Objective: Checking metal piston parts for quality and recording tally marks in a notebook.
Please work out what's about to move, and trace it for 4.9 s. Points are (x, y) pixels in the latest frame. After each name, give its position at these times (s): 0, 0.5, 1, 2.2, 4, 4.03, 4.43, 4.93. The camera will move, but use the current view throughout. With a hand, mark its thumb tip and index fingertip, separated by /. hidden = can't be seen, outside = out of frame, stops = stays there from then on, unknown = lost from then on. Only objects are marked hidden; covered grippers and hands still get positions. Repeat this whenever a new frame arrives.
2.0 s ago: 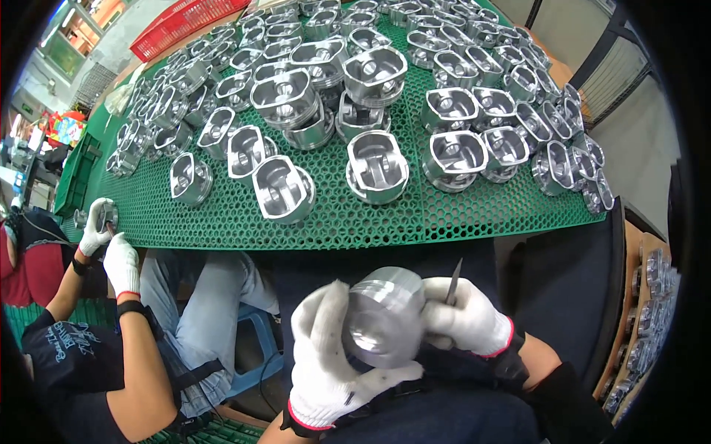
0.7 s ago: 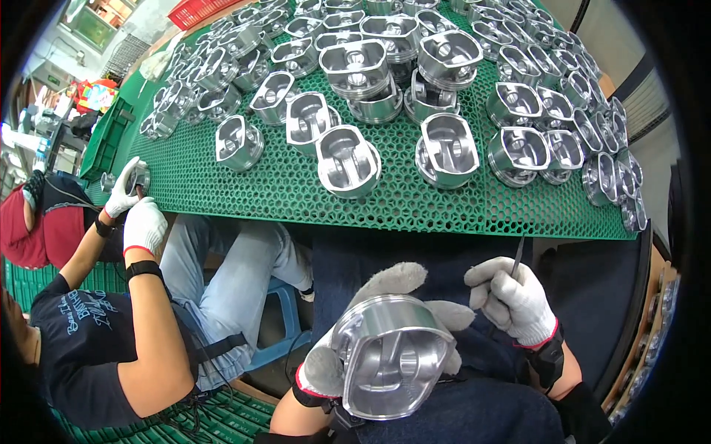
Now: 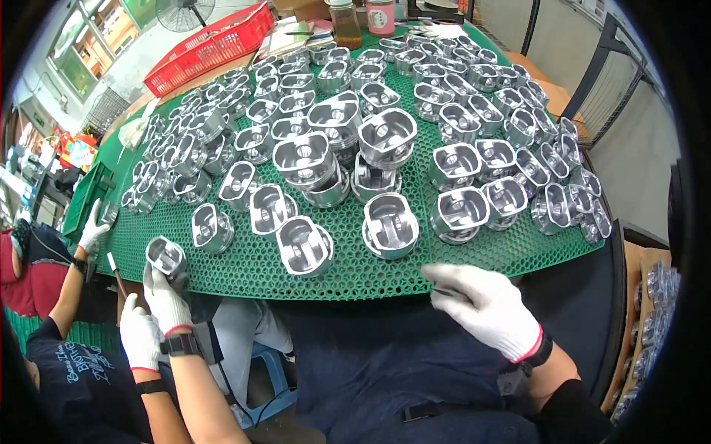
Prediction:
silver metal piston: (390, 225) (390, 358) (410, 432) (384, 370) (432, 366) (433, 366) (423, 366) (376, 366)
thin metal deburring tool: (453, 294) (452, 358) (459, 372) (470, 340) (454, 327) (454, 327) (444, 326) (431, 310)
left hand: (157, 267)/(155, 256) (346, 388)/(358, 341) (386, 439)/(407, 412) (419, 407)/(339, 327) (426, 413)/(365, 333) (426, 414)/(364, 333) (420, 416)/(366, 334) (405, 387)/(356, 323)
right hand: (436, 303)/(428, 271) (440, 368)/(427, 363) (442, 409)/(456, 388) (433, 360)/(416, 346) (426, 345)/(404, 333) (426, 345)/(403, 333) (419, 346)/(398, 339) (400, 359)/(382, 348)

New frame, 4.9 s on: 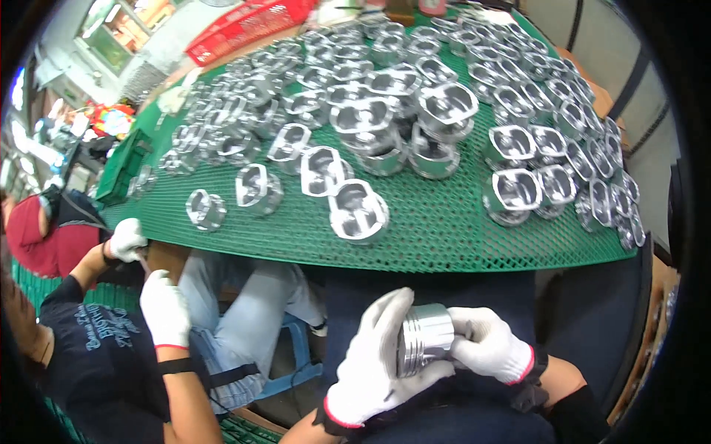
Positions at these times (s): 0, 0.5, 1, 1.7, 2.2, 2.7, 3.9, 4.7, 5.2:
silver metal piston: (423, 339) (225, 249) (223, 231) stops
silver metal piston: (358, 211) (358, 211) (357, 217) (395, 378) (417, 374) (415, 357) (450, 341) (210, 218) (227, 221)
silver metal piston: (512, 195) (512, 195) (512, 195) (512, 195) (512, 195) (512, 195) (512, 195) (508, 196) (406, 336)
thin metal deburring tool: (472, 291) (460, 271) (447, 250) (490, 340) (511, 314) (477, 325) (491, 310) (534, 232) (467, 374)
left hand: (441, 367)/(401, 296) (209, 250)/(216, 238) (285, 282)/(264, 260) (387, 422)/(352, 324) (372, 369)/(406, 323) (351, 366)/(405, 311) (450, 392)/(401, 312) (205, 244)/(197, 232) (430, 363)/(360, 294)
right hand: (438, 337)/(421, 326) (450, 313)/(434, 306) (382, 250)/(369, 232) (478, 363)/(457, 354) (486, 339)/(470, 325) (485, 332)/(468, 315) (466, 323)/(441, 320) (536, 234)/(536, 200) (459, 396)/(424, 354)

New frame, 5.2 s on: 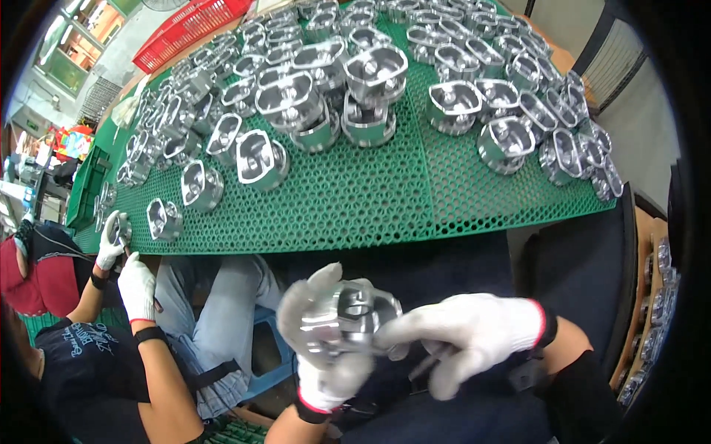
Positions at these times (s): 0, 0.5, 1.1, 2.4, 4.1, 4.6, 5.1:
silver metal piston: (351, 322) (353, 363) (381, 364) (406, 318) (194, 278) (163, 226) (168, 229)
silver metal piston: (505, 144) (505, 144) (505, 144) (505, 144) (494, 206) (455, 270) (336, 325)
thin metal deburring tool: (431, 359) (465, 313) (475, 289) hidden (517, 288) (491, 303) (428, 354)
left hand: (385, 350)/(300, 279) (363, 408)/(308, 320) (337, 352)/(377, 312) (427, 358)/(361, 287) (198, 279)/(182, 260) (159, 247)/(154, 235) (317, 355)/(299, 270)
right hand: (424, 384)/(379, 339) (453, 339)/(436, 325) (455, 314)/(433, 300) (431, 347)/(416, 313) (520, 217)/(503, 217) (479, 269)/(459, 301) (447, 351)/(405, 320)

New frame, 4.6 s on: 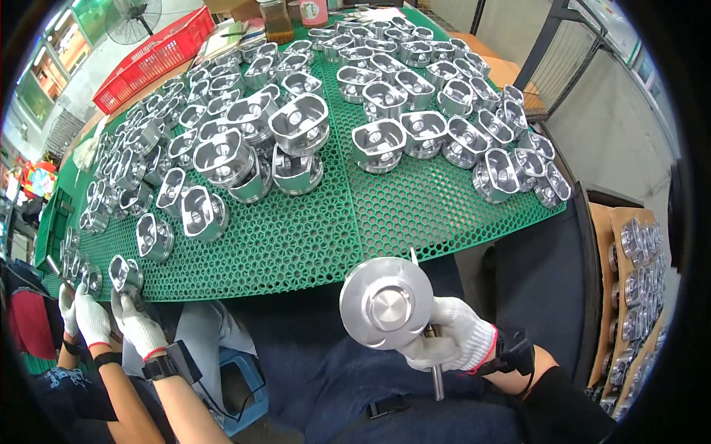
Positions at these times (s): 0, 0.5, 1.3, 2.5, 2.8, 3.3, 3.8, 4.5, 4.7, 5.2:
silver metal piston: (386, 302) (278, 360) (294, 392) (305, 386) (309, 401) (329, 343) (365, 348) (241, 317) (162, 296) (146, 275)
thin metal deburring tool: (429, 327) (363, 381) (375, 386) (388, 323) (387, 324) (403, 336) (400, 299) hidden hidden hidden
left hand: (124, 293)/(118, 282) (260, 386)/(243, 313) (304, 422)/(244, 349) (214, 356)/(325, 329) (224, 357)/(338, 335) (368, 376)/(293, 305) (376, 399)/(286, 319) (231, 321)/(218, 286) (142, 301)/(144, 285) (145, 293)/(124, 284)
right hand: (413, 297)/(395, 329) (380, 377)/(338, 352) (398, 378)/(372, 373) (402, 332)/(379, 314) (403, 335)/(381, 318) (374, 365)/(353, 323) (381, 311)/(363, 318) (350, 351)/(333, 334) (360, 348)/(346, 329) (362, 355)/(347, 339)

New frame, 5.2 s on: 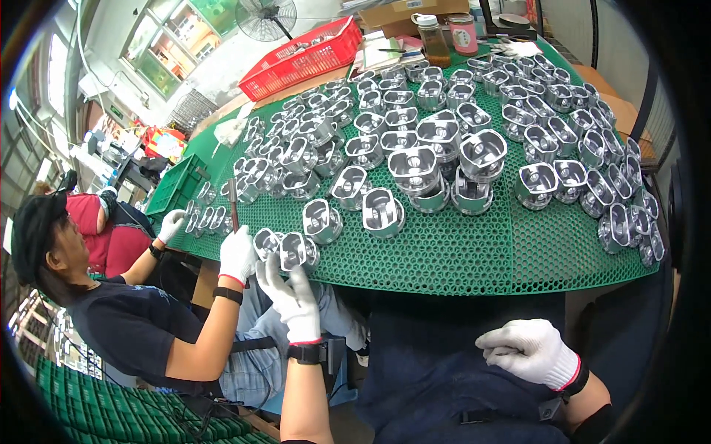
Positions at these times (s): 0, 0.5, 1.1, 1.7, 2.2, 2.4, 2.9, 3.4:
silver metal piston: (322, 221) (322, 221) (318, 215) (480, 358) (481, 362) (466, 346) (450, 369) (457, 382)
thin metal deburring tool: hidden hidden hidden (537, 304) (544, 316) (487, 397) (505, 348) (498, 357)
left hand: (294, 267)/(272, 255) (321, 260)/(299, 235) (330, 244)/(323, 237) (438, 355)/(478, 336) (437, 355)/(464, 337) (437, 355)/(449, 322) (431, 369)/(441, 331) (413, 373)/(471, 346)
right hand: (487, 360)/(483, 343) (492, 367)/(486, 351) (495, 362)/(487, 349) (522, 318)/(501, 302) (513, 345)/(497, 327) (489, 386)/(466, 365) (529, 352)/(511, 337) (535, 351)/(511, 341)

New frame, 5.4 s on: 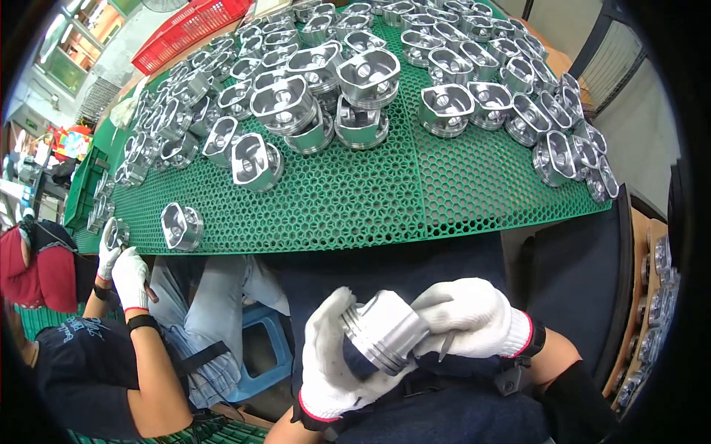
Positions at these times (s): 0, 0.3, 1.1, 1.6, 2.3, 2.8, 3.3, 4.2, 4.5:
silver metal piston: (384, 331) (307, 292) (213, 216) stops
silver metal piston: (257, 162) (257, 162) (261, 171) (388, 283) (329, 348) (363, 343) (370, 365) (380, 334) (316, 333)
thin metal deburring tool: (447, 344) hidden hidden (448, 285) (413, 332) (428, 309) (422, 307) (328, 262) (431, 199)
left hand: (405, 361)/(337, 303) (277, 309)/(294, 258) (267, 293)/(243, 266) (300, 317)/(331, 280) (331, 387)/(273, 293) (291, 353)/(336, 288) (297, 319)/(394, 312) (369, 332)/(363, 281) (263, 303)/(363, 291)
right hand: (426, 347)/(408, 326) (419, 319)/(403, 290) (280, 189)/(284, 175) (434, 262)/(416, 279) (442, 330)/(413, 320) (460, 307)/(433, 297) (459, 303)/(427, 291) (384, 292)/(348, 239) (427, 223)/(406, 191)

